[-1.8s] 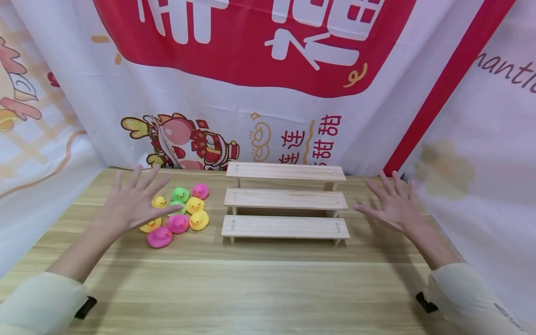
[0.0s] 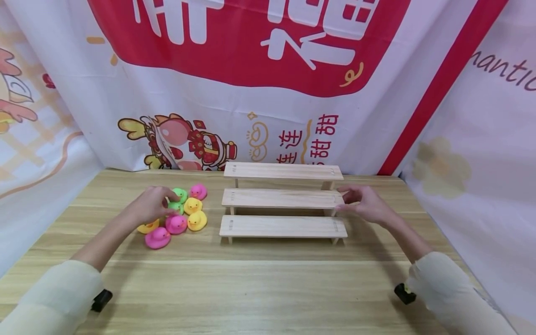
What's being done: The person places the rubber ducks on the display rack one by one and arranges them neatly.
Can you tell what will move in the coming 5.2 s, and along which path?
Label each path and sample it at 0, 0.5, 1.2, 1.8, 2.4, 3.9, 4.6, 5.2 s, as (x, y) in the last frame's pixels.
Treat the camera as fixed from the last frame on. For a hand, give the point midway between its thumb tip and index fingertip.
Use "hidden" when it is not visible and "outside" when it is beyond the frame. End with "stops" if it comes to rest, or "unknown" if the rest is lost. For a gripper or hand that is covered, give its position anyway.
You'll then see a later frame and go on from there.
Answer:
green rubber duck: (176, 207) (176, 207) (175, 202) (189, 194) (197, 187) (235, 166) (261, 164) (275, 166)
left hand: (176, 207) (176, 206) (175, 202) (187, 193) (197, 185) (234, 162) (259, 159) (274, 161)

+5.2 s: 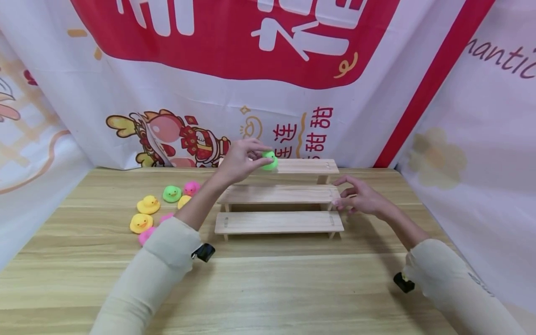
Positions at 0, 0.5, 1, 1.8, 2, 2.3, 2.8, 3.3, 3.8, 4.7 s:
green rubber duck: (270, 161) (289, 162) (307, 163) (318, 162) stops
left hand: (269, 156) (290, 158) (308, 159) (319, 157) (319, 158) (319, 158) (319, 157) (304, 158) (284, 166) (234, 176)

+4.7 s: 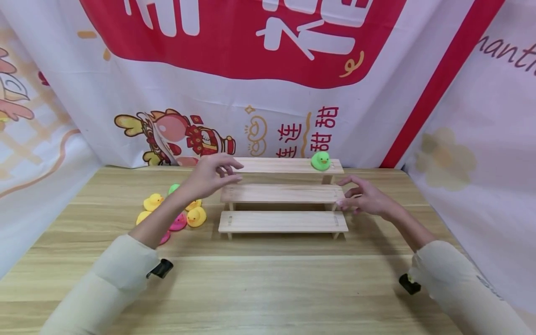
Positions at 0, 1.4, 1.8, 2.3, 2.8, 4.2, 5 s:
yellow rubber duck: (153, 202) (153, 202) (155, 202) (154, 202) (155, 196) (172, 185) (191, 174)
left hand: (238, 175) (160, 191) (159, 198) (158, 199) (156, 195) (173, 182) (191, 170)

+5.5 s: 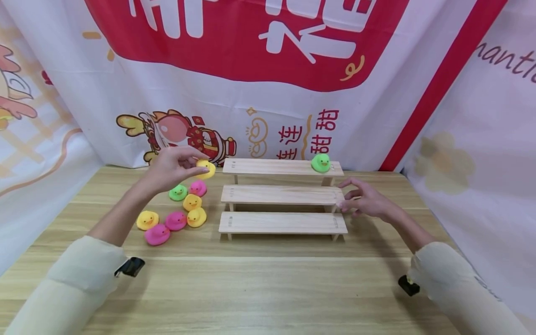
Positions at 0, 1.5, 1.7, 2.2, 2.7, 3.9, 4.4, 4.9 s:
yellow rubber duck: (205, 169) (248, 162) (251, 163) (259, 164) (268, 164) (291, 163) stops
left hand: (205, 166) (245, 161) (248, 162) (257, 163) (267, 163) (292, 162) stops

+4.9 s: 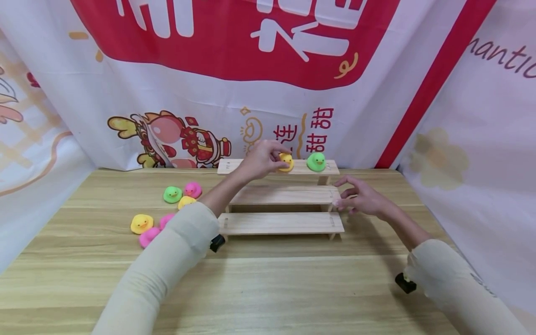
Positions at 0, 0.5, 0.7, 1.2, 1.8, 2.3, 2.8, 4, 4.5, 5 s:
left hand: (286, 161) (286, 161) (286, 161) (280, 159) (243, 168) (210, 176) (182, 186) (139, 223) (142, 223) (142, 217)

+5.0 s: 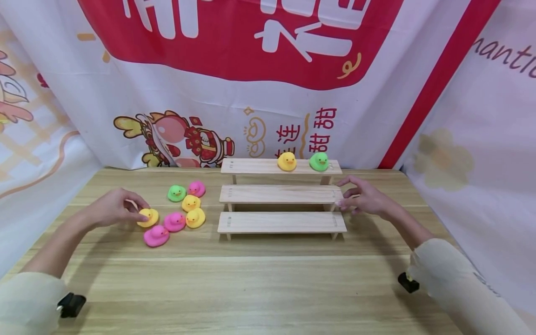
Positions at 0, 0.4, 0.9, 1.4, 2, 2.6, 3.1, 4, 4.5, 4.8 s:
yellow rubber duck: (148, 218) (150, 209) (155, 205) (164, 199) (176, 193) (181, 189) (193, 183) (209, 168) (221, 164) (230, 164)
left hand: (147, 216) (149, 209) (154, 204) (162, 199) (172, 191) (180, 189) (189, 182) (206, 166) (219, 160) (228, 160)

